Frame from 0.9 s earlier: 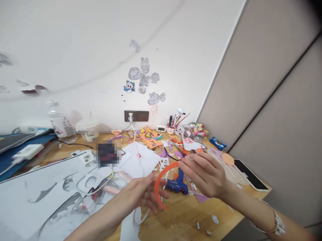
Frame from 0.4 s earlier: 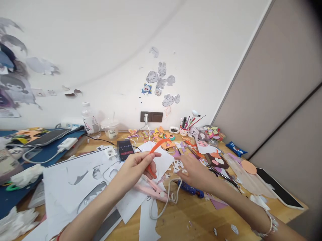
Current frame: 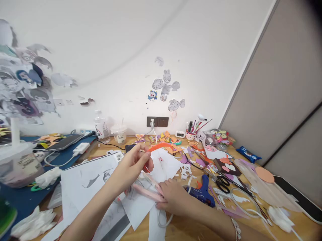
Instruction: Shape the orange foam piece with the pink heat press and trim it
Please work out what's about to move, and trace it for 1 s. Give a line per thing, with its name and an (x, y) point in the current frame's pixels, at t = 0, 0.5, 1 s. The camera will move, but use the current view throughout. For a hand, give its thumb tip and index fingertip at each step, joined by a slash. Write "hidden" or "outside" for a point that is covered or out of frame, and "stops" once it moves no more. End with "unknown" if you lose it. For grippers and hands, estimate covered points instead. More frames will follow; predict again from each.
curved orange foam piece: (153, 148) (125, 128) (127, 127)
pink heat press (flat iron): (150, 189) (159, 160) (166, 137)
left hand: (152, 150)/(149, 154) (124, 135)/(123, 140) (125, 136)/(125, 142)
right hand: (158, 206)/(160, 192) (165, 168)/(162, 163) (169, 140)/(163, 146)

